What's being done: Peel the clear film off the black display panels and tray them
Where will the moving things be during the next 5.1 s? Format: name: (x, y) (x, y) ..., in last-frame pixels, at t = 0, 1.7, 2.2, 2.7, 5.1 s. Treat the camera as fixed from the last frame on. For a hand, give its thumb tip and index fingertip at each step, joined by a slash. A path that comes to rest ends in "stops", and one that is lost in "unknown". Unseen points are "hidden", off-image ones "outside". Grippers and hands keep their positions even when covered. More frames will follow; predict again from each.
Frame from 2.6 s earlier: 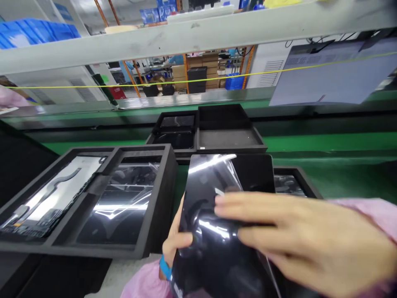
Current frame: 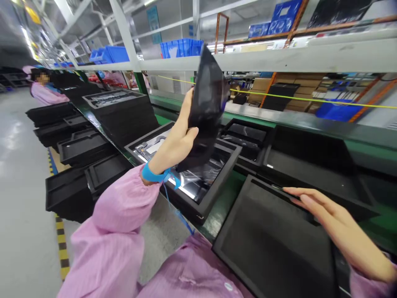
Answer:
black display panel with clear film: (205, 116) (179, 148) stops
black display panel with clear film: (387, 284) (387, 284) (387, 284) outside hidden
stack of black foam trays: (183, 166) (170, 143) stops
black two-slot foam tray: (298, 252) (298, 252) (320, 282) (324, 280) (324, 280)
left hand: (196, 136)/(196, 93) (175, 183)/(177, 171) (211, 263)/(233, 239) outside unknown

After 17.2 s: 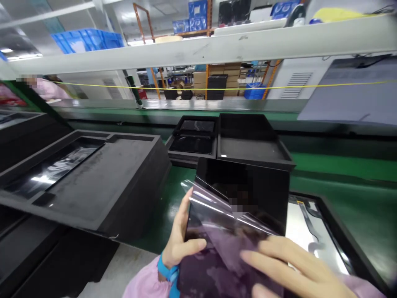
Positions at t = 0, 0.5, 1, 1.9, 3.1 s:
black display panel with clear film: (236, 232) (234, 235) (232, 239) (240, 231) (72, 100)

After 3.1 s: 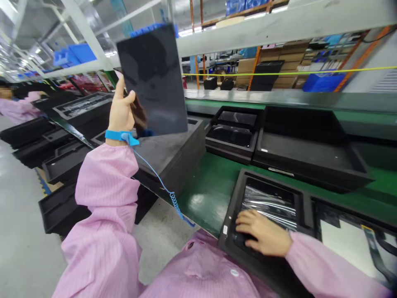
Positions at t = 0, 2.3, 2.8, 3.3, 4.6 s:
black display panel with clear film: (153, 83) (161, 146) stops
black display panel with clear film: (268, 211) (325, 208) (282, 210) (267, 215) (305, 200)
left hand: (140, 93)/(130, 72) (257, 248)/(253, 192) (236, 212)/(233, 180) (219, 199)/(221, 178) (242, 170)/(243, 160)

